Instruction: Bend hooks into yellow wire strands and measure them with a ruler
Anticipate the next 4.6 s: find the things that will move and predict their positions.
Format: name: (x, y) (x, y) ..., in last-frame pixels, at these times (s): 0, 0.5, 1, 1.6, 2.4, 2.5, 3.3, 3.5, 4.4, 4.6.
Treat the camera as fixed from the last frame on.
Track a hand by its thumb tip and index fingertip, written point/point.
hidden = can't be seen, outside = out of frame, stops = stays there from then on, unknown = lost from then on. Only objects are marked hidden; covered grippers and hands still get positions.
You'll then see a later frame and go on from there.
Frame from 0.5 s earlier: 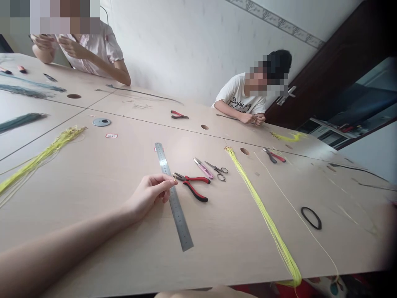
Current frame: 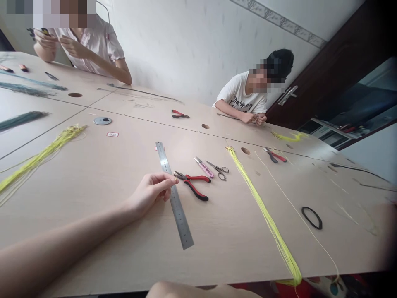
left hand: (177, 179)/(177, 186) (177, 180)/(178, 188) (178, 183)/(176, 194) (179, 185)/(177, 195) (176, 181)/(174, 192) (175, 181)/(174, 190) (171, 178)/(169, 181) stops

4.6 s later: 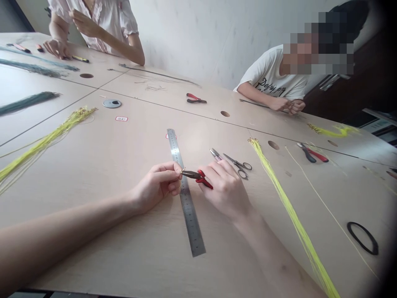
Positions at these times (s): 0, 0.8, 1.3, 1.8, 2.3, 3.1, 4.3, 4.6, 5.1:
red and black pliers: (201, 177) (205, 176) (206, 176) (206, 178) (207, 175) (204, 186) (202, 230) (209, 207) (233, 191)
single yellow wire strand: (182, 173) (179, 171) (185, 186) (190, 203) (182, 169) (190, 180) (192, 195) (189, 188) (195, 179)
left hand: (183, 175)/(178, 179) (178, 168)/(174, 180) (178, 191)/(185, 206) (186, 201)/(197, 217) (180, 169)/(179, 172) (190, 175)/(173, 180) (194, 183)/(188, 193) (190, 173)/(185, 182) (202, 178)/(195, 183)
right hand: (201, 174)/(200, 178) (204, 174)/(201, 177) (201, 175)/(197, 176) (202, 175)/(199, 178) (202, 176)/(201, 176) (195, 188)/(199, 192) (205, 199)/(200, 214) (195, 193)/(198, 198) (204, 181)/(206, 184)

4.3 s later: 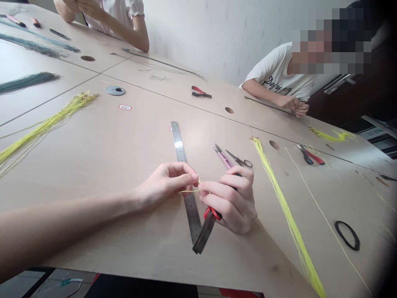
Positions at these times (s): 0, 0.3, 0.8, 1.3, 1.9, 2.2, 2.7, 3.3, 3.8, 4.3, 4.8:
red and black pliers: (210, 219) (213, 196) (219, 174) (243, 154) (232, 163) (229, 166) (215, 162) (214, 162) (217, 164) (223, 167) (238, 175)
single yellow wire strand: (197, 187) (194, 180) (202, 171) (217, 156) (210, 162) (208, 163) (201, 164) (202, 162) (204, 164) (206, 172) (213, 172)
left hand: (200, 175)/(193, 185) (196, 165)/(190, 174) (209, 171)/(200, 175) (227, 142)/(220, 150) (218, 167)/(211, 172) (214, 165)/(203, 174) (208, 162)/(199, 170) (206, 163)/(200, 171) (205, 167)/(201, 175) (206, 169)/(203, 175) (216, 174)/(207, 183)
right hand: (210, 191)/(204, 205) (199, 185)/(203, 190) (211, 174)/(213, 176) (231, 154)/(237, 160) (217, 158)/(219, 162) (213, 161)/(213, 162) (203, 158)/(205, 162) (207, 162)/(207, 165) (209, 167)/(216, 160) (213, 170)/(225, 157) (218, 171)/(228, 157)

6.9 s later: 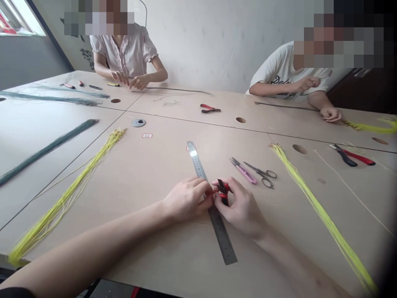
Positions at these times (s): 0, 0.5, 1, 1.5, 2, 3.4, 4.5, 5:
red and black pliers: (223, 191) (220, 193) (226, 196) (242, 192) (245, 185) (232, 190) (247, 185) (242, 177)
left hand: (212, 193)/(208, 198) (213, 194)/(210, 195) (215, 201)/(212, 201) (217, 187)/(215, 194) (217, 184)/(211, 192) (215, 186)/(209, 193) (216, 246)/(214, 266) unknown
right hand: (218, 194)/(213, 188) (215, 193)/(212, 189) (215, 196)/(215, 188) (229, 186)/(223, 179) (234, 184)/(235, 181) (227, 183)/(226, 184) (234, 188)/(233, 191) (230, 183)/(229, 181)

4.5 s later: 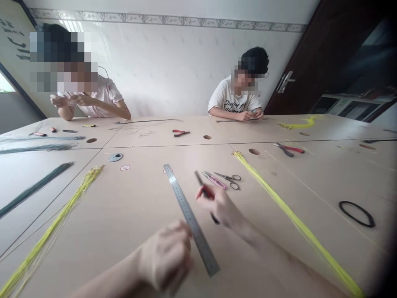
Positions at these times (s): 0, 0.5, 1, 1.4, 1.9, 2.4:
red and black pliers: (205, 193) (206, 187) (199, 194) (194, 198) stops
single yellow wire strand: hidden hidden hidden (167, 202) (173, 210) (184, 214)
right hand: (201, 198)/(200, 201) (200, 195)/(199, 193) (196, 198)/(199, 193) (189, 204)/(185, 203) (178, 217)/(178, 217) (196, 207)/(192, 209)

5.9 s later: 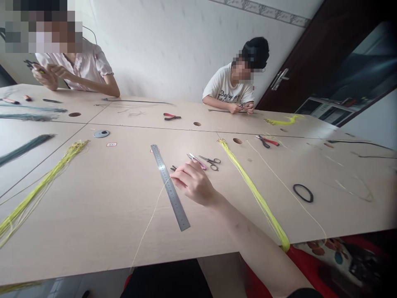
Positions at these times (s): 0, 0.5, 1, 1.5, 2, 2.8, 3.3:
single yellow wire strand: (163, 190) (163, 190) (169, 181) (167, 187) (167, 186) (169, 180) (170, 177)

